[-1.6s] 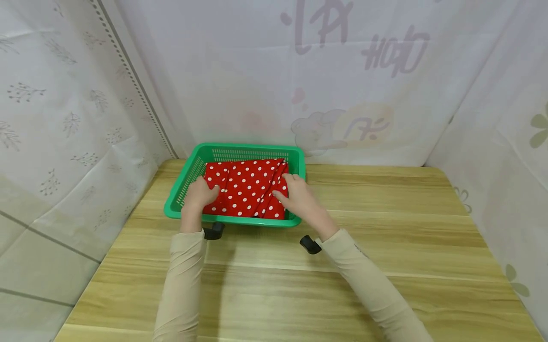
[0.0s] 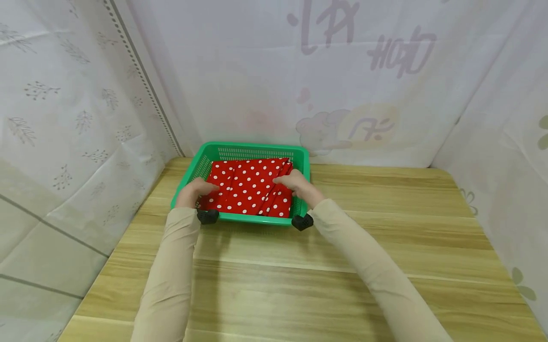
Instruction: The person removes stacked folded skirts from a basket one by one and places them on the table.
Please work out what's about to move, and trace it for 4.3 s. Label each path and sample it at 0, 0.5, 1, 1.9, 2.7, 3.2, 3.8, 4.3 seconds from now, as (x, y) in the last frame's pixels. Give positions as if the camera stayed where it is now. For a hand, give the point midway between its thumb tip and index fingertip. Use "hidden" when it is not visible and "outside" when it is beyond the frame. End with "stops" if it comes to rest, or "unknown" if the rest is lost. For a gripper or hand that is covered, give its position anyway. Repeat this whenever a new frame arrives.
red polka-dot skirt: (247, 187) (247, 188) (248, 187) (247, 187) (248, 185) (248, 177) (264, 166) (289, 164)
left hand: (204, 189) (202, 185) (204, 184) (206, 182) (210, 176) (206, 165) (219, 151) (242, 149)
right hand: (273, 179) (275, 175) (271, 176) (273, 180) (272, 178) (274, 169) (294, 154) (322, 152)

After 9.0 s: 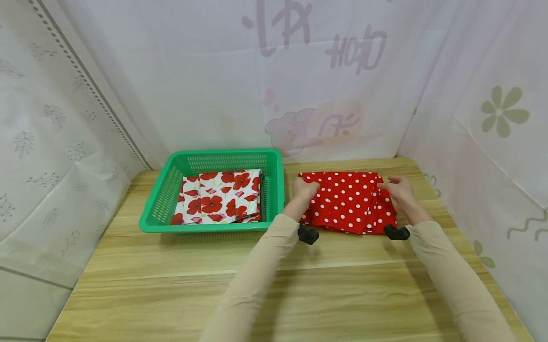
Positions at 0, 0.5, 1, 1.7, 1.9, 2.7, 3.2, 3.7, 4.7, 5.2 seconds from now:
left hand: (304, 182) (301, 174) (281, 168) (251, 169) (241, 172) (203, 185) (181, 194) (177, 198) (178, 207) (181, 210)
right hand: (377, 181) (354, 172) (333, 171) (300, 173) (290, 174) (256, 184) (247, 187) (243, 191) (241, 192) (239, 197)

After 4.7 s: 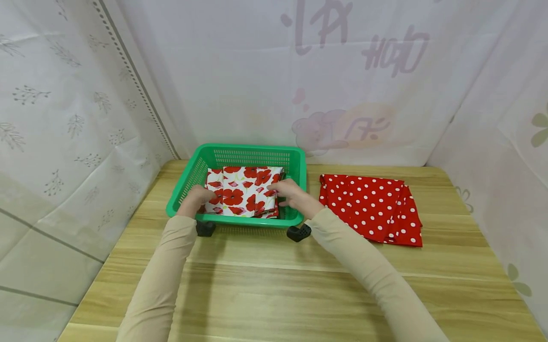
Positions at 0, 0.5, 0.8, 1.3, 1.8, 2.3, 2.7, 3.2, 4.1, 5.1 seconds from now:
white skirt with red flowers: (243, 192) (243, 192) (242, 192) (244, 191) (243, 191) (242, 187) (241, 189) (233, 202) (212, 253) (218, 280)
left hand: (202, 197) (204, 200) (203, 199) (203, 195) (210, 187) (208, 180) (205, 181) (193, 198) (167, 257) (178, 285)
right hand: (263, 187) (260, 192) (259, 194) (259, 196) (261, 187) (266, 179) (269, 183) (262, 200) (242, 265) (249, 294)

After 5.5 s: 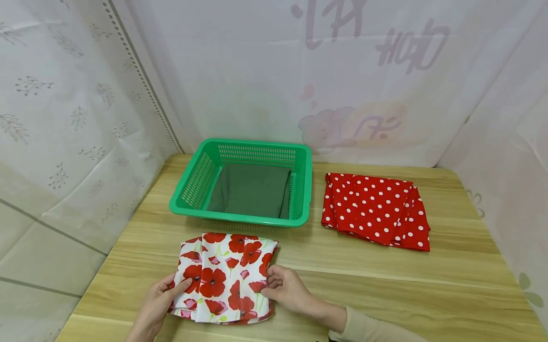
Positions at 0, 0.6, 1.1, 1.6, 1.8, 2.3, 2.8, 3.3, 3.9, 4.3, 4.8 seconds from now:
left hand: (183, 279) (176, 283) (169, 284) (168, 283) (171, 269) (181, 233) (188, 199) (198, 180) (206, 172) (205, 170) (207, 178)
right hand: (254, 290) (259, 292) (261, 294) (263, 285) (262, 273) (263, 249) (266, 218) (266, 194) (266, 178) (271, 173) (275, 173)

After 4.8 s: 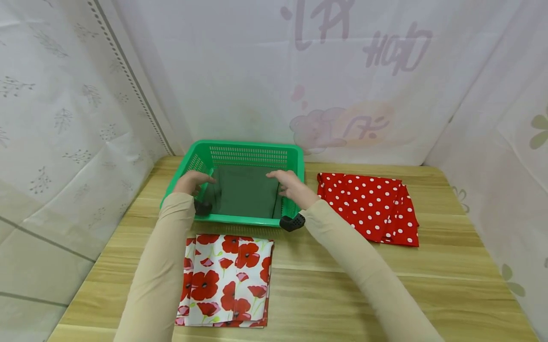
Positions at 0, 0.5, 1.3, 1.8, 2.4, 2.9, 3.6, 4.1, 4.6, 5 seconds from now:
dark green skirt: (242, 192) (242, 192) (242, 192) (244, 192) (244, 191) (244, 190) (246, 179) (252, 167) (269, 175) (289, 195)
left hand: (199, 180) (201, 181) (202, 182) (205, 185) (211, 183) (208, 184) (210, 173) (212, 158) (227, 168) (243, 190)
right hand: (268, 174) (267, 178) (269, 178) (269, 180) (263, 180) (265, 176) (267, 163) (278, 148) (303, 160) (319, 181)

